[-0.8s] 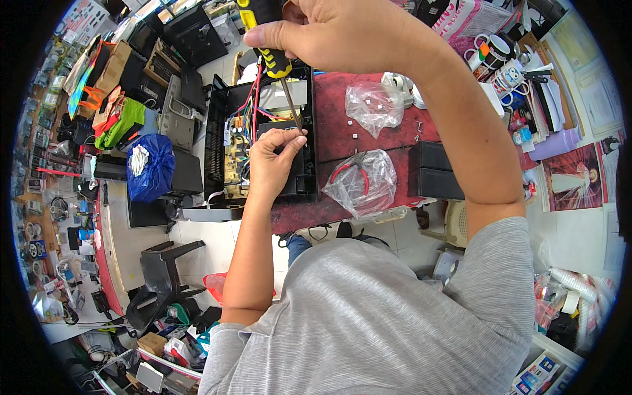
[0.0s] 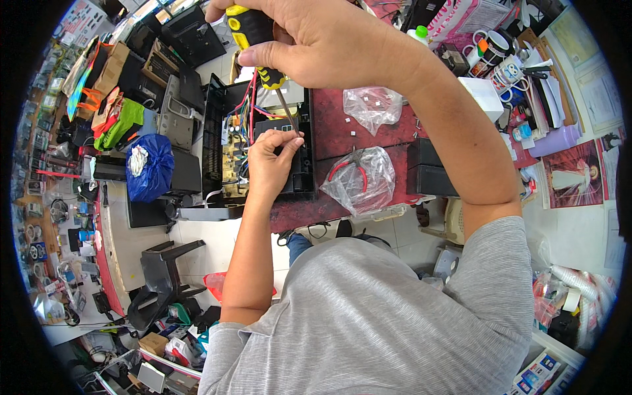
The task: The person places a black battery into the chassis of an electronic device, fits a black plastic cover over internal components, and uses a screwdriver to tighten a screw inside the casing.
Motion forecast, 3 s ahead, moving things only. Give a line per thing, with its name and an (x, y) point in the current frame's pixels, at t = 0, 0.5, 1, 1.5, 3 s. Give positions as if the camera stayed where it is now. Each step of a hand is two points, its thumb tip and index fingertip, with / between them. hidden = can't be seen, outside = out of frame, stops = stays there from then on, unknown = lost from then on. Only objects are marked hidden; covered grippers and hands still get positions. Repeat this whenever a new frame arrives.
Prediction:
yellow and black screwdriver: (270, 71) (261, 53) (255, 63) (255, 68) (266, 71)
right hand: (251, 48)/(222, 11) (254, 77)/(227, 34) (248, 81)/(218, 42) (237, 85)/(231, 37) (245, 89)/(230, 37)

